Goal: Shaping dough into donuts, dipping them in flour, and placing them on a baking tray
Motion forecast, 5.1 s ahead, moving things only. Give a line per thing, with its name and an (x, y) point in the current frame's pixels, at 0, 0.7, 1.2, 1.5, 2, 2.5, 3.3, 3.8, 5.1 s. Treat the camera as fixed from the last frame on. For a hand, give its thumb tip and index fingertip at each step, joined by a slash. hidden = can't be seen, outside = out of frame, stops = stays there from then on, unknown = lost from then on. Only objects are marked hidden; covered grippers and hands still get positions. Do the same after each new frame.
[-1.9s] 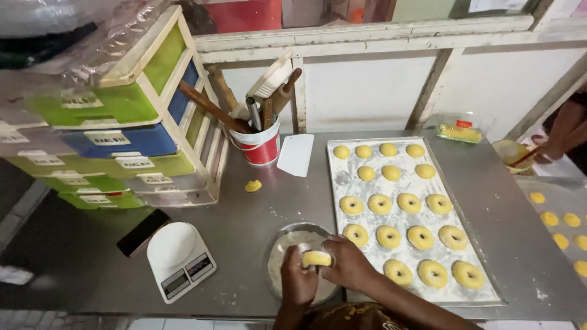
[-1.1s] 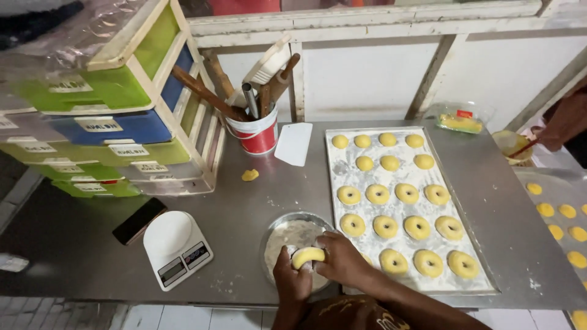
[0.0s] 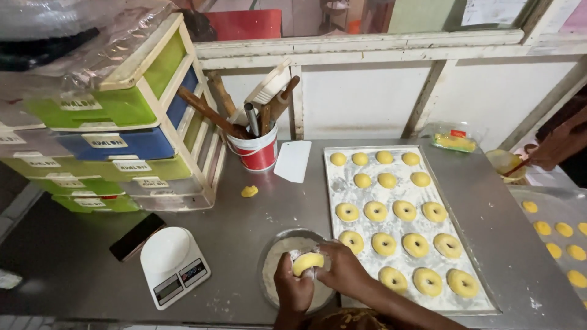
yellow dough piece: (308, 262) (308, 267) (310, 263) (313, 260) (310, 260) (310, 266) (302, 264) (306, 261) (351, 215)
left hand: (307, 269)/(302, 256) (309, 277)/(306, 257) (306, 272)/(303, 259) (306, 268)/(309, 257) (301, 266)/(301, 254) (307, 275)/(302, 267) (302, 273)/(301, 254) (302, 266)/(288, 251) (347, 188)/(339, 193)
right hand: (310, 267)/(305, 257) (310, 277)/(306, 252) (318, 272)/(304, 249) (321, 269)/(315, 257) (314, 267)/(313, 251) (318, 271)/(319, 261) (311, 274)/(308, 250) (313, 266)/(305, 247) (363, 212)/(357, 206)

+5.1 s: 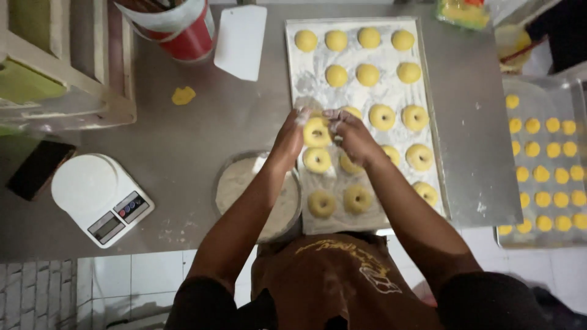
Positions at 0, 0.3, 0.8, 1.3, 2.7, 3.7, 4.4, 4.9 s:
yellow dough piece: (316, 132) (315, 90) (313, 87) (311, 81) stops
left hand: (313, 102)/(303, 102) (310, 54)/(306, 63) (312, 47)/(304, 60) (302, 59)/(298, 69) (229, 226)/(225, 211) (202, 200)/(189, 186) (215, 194)/(200, 186) (217, 193)/(201, 184)
right hand: (332, 127)/(325, 116) (327, 82)/(318, 73) (321, 80)/(314, 72) (323, 90)/(320, 74) (270, 221)/(260, 192) (356, 79)/(351, 60) (340, 89)/(346, 66) (336, 86)/(337, 71)

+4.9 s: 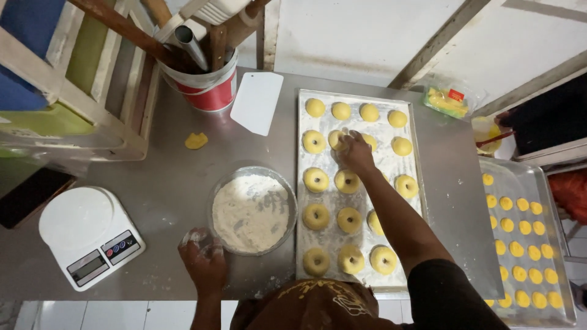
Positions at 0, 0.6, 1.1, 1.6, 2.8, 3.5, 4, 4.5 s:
yellow dough piece: (338, 140) (340, 141) (319, 174) (249, 221) (277, 223) (275, 228) (288, 237) (282, 235)
left hand: (216, 242)/(202, 231) (217, 240)/(203, 231) (225, 239)/(204, 228) (233, 261)/(223, 240) (259, 215)/(270, 209) (268, 240)/(271, 215) (287, 242)/(274, 210) (276, 241)/(267, 213)
right hand: (340, 149)/(341, 136) (336, 149)/(339, 151) (329, 169)/(313, 175) (251, 233)/(258, 230) (291, 238)/(282, 229) (293, 249)/(290, 213) (282, 252)/(285, 225) (285, 256)/(284, 225)

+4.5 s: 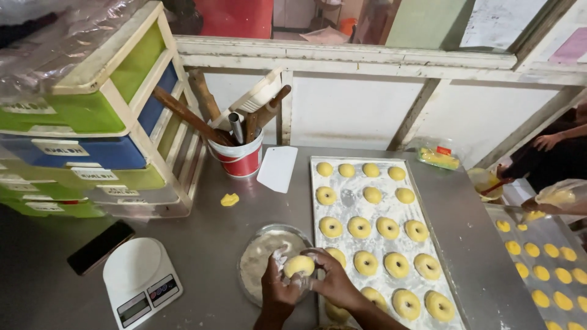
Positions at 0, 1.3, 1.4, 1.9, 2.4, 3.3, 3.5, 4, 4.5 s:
left hand: (294, 274)/(286, 249) (293, 280)/(295, 265) (292, 280)/(292, 262) (290, 274)/(285, 259) (287, 280)/(285, 265) (305, 279)/(298, 265) (300, 274)/(295, 258) (295, 262)/(296, 253) (297, 268)/(296, 254)
right hand: (302, 279)/(299, 255) (301, 283)/(303, 251) (309, 277)/(307, 257) (305, 284)/(308, 249) (299, 282)/(301, 272) (313, 273)/(315, 267) (311, 271)/(304, 256) (307, 260)/(307, 245) (309, 265)/(306, 250)

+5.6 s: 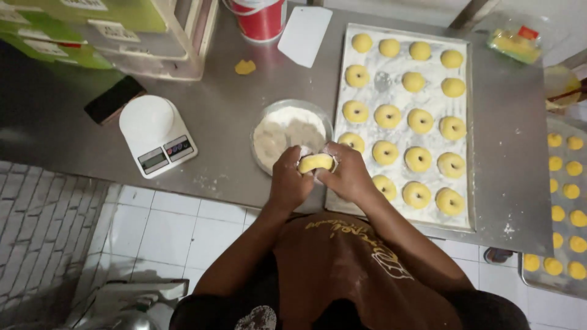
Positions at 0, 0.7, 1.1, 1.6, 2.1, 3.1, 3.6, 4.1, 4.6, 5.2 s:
yellow dough piece: (316, 163) (300, 152) (297, 154) (308, 136) (320, 140) (384, 88) (388, 83) (385, 78) stops
left hand: (305, 172)/(305, 156) (296, 144)/(279, 139) (279, 151)/(275, 133) (299, 141)/(301, 120) (315, 144)/(315, 127) (391, 69)/(388, 73) (397, 56)/(390, 61) (303, 132)/(297, 118) (319, 159)/(317, 151) (327, 155)/(326, 146)
right hand: (316, 170)/(320, 158) (312, 149)/(315, 138) (302, 155)/(305, 145) (308, 145)/(307, 126) (325, 139)/(327, 135) (399, 70)/(392, 70) (401, 49)/(390, 50) (419, 115)/(430, 95) (419, 92)/(431, 68) (406, 96)/(411, 87)

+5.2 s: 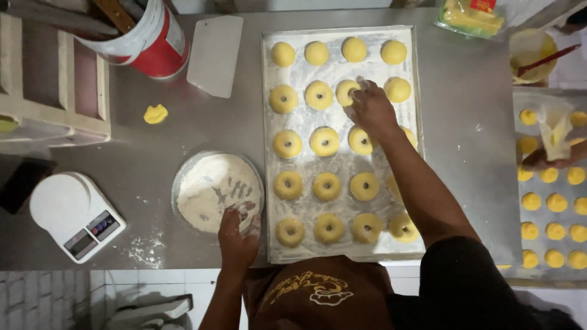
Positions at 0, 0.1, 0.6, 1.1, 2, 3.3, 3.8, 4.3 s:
yellow dough piece: (348, 93) (348, 93) (343, 99) (320, 122) (208, 195) (177, 215) (156, 242) (190, 222)
left hand: (254, 218)/(253, 206) (255, 215)/(255, 205) (261, 215)/(262, 209) (229, 219)/(222, 208) (162, 226)/(155, 212) (148, 214)/(174, 185) (156, 251)/(145, 230) (182, 221)/(187, 193)
right hand: (348, 108)/(351, 97) (344, 108)/(352, 100) (339, 109)/(343, 103) (335, 101)/(313, 116) (226, 200)/(214, 211) (180, 261)/(165, 251) (158, 264)/(167, 236) (175, 242)/(179, 221)

